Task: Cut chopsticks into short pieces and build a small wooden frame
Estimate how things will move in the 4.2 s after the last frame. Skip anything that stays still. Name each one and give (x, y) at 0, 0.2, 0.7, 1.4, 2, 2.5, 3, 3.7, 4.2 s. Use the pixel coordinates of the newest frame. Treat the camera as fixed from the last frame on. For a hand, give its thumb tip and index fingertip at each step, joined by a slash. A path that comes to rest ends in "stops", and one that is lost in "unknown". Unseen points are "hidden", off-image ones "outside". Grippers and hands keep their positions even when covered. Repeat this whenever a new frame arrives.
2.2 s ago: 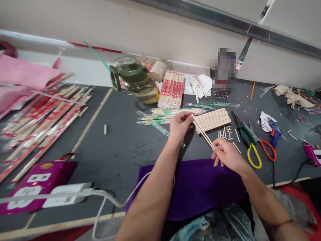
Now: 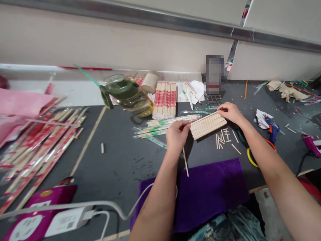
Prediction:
bare wooden chopstick: (204, 118) (204, 118) (205, 117) (205, 117) (206, 118) (205, 118) (205, 118) (207, 118) (210, 138)
left hand: (189, 125)/(191, 125) (189, 126)/(191, 125) (189, 126)/(190, 125) (188, 128)/(191, 123) (190, 125)/(192, 124) (190, 125)/(192, 124) (189, 123)/(191, 122) (190, 122)/(191, 121) (183, 122)/(184, 119)
right hand: (219, 112)/(217, 112) (219, 112)/(217, 112) (219, 112)/(218, 112) (220, 111)/(219, 112) (220, 111)/(219, 112) (220, 112)/(219, 113) (220, 113)/(220, 114) (221, 115)/(222, 116) (231, 133)/(230, 136)

